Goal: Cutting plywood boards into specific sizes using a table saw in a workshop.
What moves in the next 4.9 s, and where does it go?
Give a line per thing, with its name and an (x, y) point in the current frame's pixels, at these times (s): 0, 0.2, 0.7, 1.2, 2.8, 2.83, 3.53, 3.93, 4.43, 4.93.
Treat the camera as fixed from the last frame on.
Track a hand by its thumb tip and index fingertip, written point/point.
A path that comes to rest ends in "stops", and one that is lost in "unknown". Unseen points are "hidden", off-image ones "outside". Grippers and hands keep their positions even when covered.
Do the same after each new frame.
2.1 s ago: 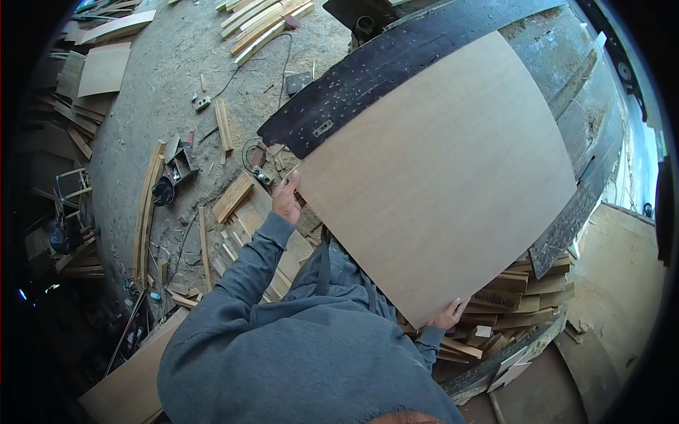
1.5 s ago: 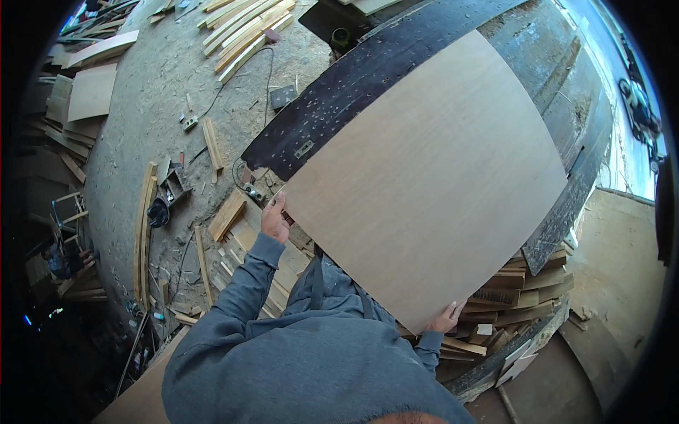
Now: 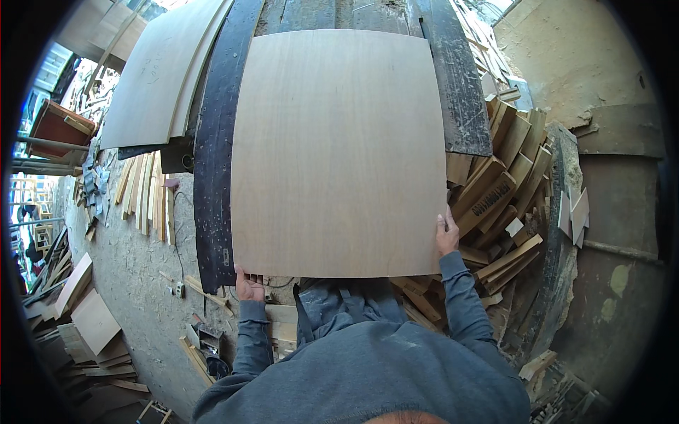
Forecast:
light plywood panel: (339, 148) (339, 147) (339, 140) (340, 133) (349, 105) (349, 104) (347, 87) (349, 88) (350, 81) (351, 73)
left hand: (234, 266)/(244, 260) (234, 265)/(242, 258) (232, 260)/(247, 256) (301, 197)/(302, 191) (325, 122)/(320, 98) (325, 122)/(320, 99) (322, 103)/(320, 83) (321, 102)/(321, 82) (319, 95)/(321, 75) (317, 84)/(321, 65)
right hand: (440, 216)/(447, 204) (440, 214)/(446, 203) (438, 205)/(445, 194) (437, 196)/(443, 187) (434, 172)/(444, 158) (434, 172)/(445, 159) (430, 154)/(450, 143) (343, 215)/(348, 172) (346, 202)/(347, 161) (347, 185)/(347, 147)

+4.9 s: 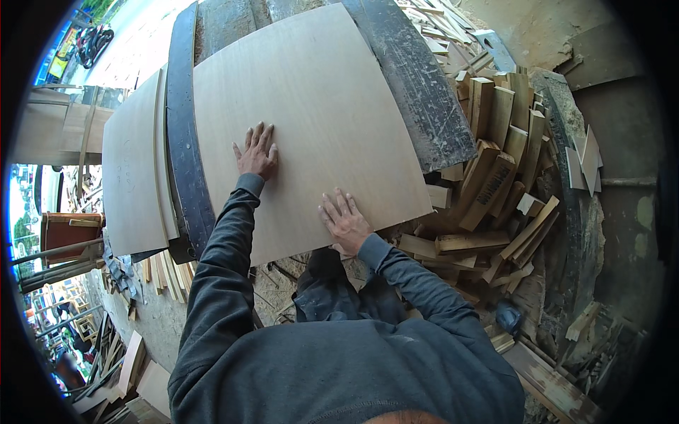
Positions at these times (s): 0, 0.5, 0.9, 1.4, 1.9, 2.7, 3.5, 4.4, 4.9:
light plywood panel: (300, 125) (301, 116) (299, 108) (298, 97) (296, 84) (291, 69) (287, 55) (285, 43) (282, 33)
left hand: (274, 147)/(269, 126) (269, 137)/(267, 115) (264, 130)/(264, 107) (261, 118)/(261, 97) unknown
right hand: (336, 242)/(322, 207) (332, 232)/(319, 195) (331, 218)/(315, 185) (325, 202)/(310, 169) (319, 187)/(305, 152) (311, 165)/(297, 128) (302, 142)/(290, 105) (296, 119)/(286, 86) (291, 105)/(281, 73)

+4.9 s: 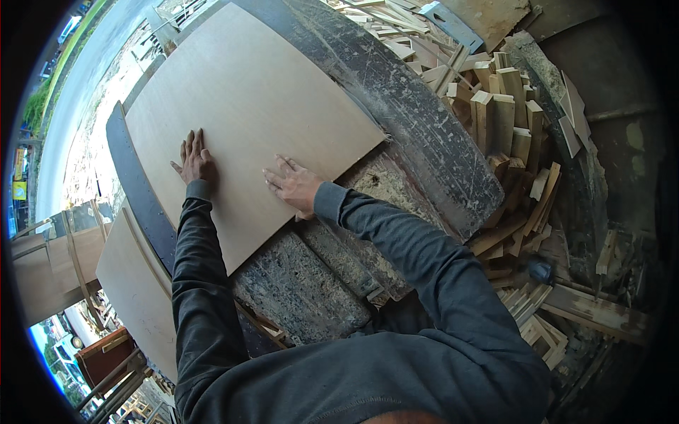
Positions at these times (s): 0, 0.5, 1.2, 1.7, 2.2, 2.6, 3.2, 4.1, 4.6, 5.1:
light plywood panel: (242, 122) (214, 83) (208, 76) (208, 161) (277, 323) (354, 294) (329, 368) (219, 350) (161, 308) (161, 308)
left hand: (203, 153)/(199, 130) (179, 150)/(174, 140) (148, 179)/(152, 186) (162, 327)/(164, 312) outside outside outside outside/(226, 422) (237, 407)/(242, 403) (211, 399)/(215, 397)
right hand: (301, 215)/(270, 181) (254, 156)/(231, 125) (221, 110)/(226, 118) (261, 270)/(260, 277) (415, 302)/(405, 287) (459, 287)/(441, 290) (465, 382)/(448, 376) (286, 417)/(285, 408) (256, 402)/(255, 398) (222, 373)/(235, 363)

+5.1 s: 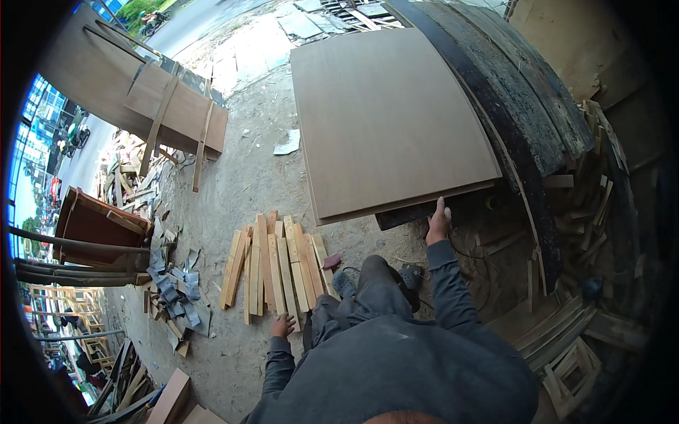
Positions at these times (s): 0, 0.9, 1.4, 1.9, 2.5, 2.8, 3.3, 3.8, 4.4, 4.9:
light plywood panel: (384, 117) (384, 117) (393, 110) (389, 117) (395, 71) (391, 33) (402, 40) (422, 37) (387, 11) (400, 21)
stack of wide plywood panels: (387, 123) (387, 123) (393, 118) (388, 123) (398, 79) (401, 43) (413, 47) (433, 43) (400, 17) (411, 26)
left hand: (285, 311)/(289, 312) (332, 56)/(333, 55) (358, 47)/(345, 52) (357, 46)/(367, 47) (341, 7)/(346, 14) outside outside outside outside outside
right hand: (441, 200)/(444, 206) (429, 201)/(432, 215) (436, 197)/(433, 211) (445, 199)/(436, 217) (465, 190)/(471, 209) (530, 201)/(536, 229) (521, 238)/(538, 254) (520, 227)/(530, 234) (579, 243)/(587, 243) (572, 313)/(590, 254)

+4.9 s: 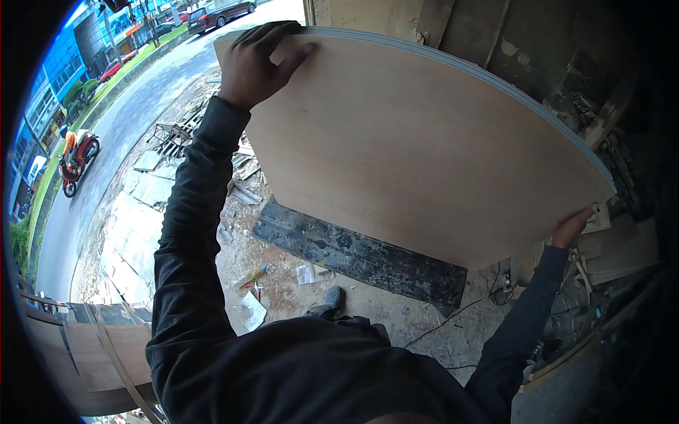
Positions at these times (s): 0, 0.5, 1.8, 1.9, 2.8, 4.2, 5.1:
light plywood panel: (398, 148) (417, 158) (455, 164) (456, 164) (469, 163) (397, 217) (469, 253)
stack of wide plywood panels: (400, 145) (420, 156) (457, 162) (457, 162) (470, 159) (397, 217) (469, 253)
left hand: (305, 50)/(298, 26) (474, 101)/(469, 70) (384, 54)/(394, 40) (385, 52)/(395, 40) (221, 101)/(235, 93) (280, 171)/(277, 159) (482, 327)/(483, 323)
right hand: (593, 221)/(586, 198) (586, 198)/(575, 186) (592, 204)/(577, 192) (592, 204)/(577, 193) (575, 222)/(568, 208) (486, 234)/(491, 245) (447, 402)/(445, 404)

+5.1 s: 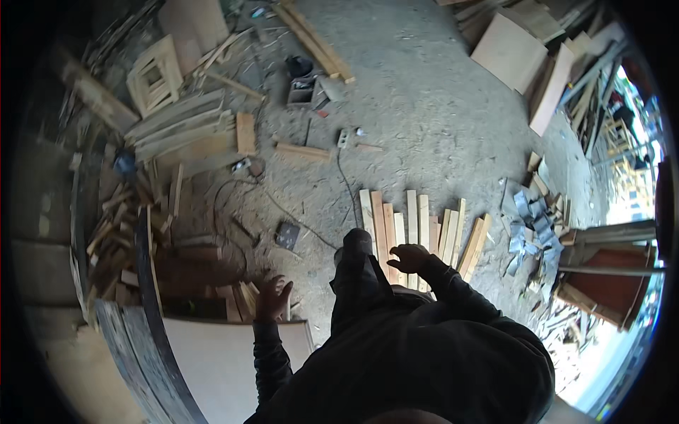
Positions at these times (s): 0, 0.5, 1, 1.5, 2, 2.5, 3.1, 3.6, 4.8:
bundle of square plywood panels: (507, 53) (507, 53) (507, 53) (507, 53) (507, 53) (514, 56) (514, 55) (515, 59) (508, 73)
square plywood sheet: hidden (536, 80) (536, 80) (536, 80) (536, 80) (536, 80) (517, 61) (515, 73) (505, 76)
left hand: (287, 280)/(282, 274) (323, 149)/(319, 160) (396, 36)/(393, 41) (434, 42)/(429, 47) (473, 24)/(469, 26) (513, 30)/(511, 25) (513, 27)/(511, 23) (513, 27)/(511, 23) (499, 12)/(493, 10)
right hand: (390, 266)/(394, 255) (488, 154)/(489, 158) (427, 168)/(426, 175) (515, 69)/(514, 73) (507, 77)/(505, 81) (530, 79)/(530, 84) (536, 44)/(540, 44) (538, 52)/(541, 49) (540, 84)/(538, 88)

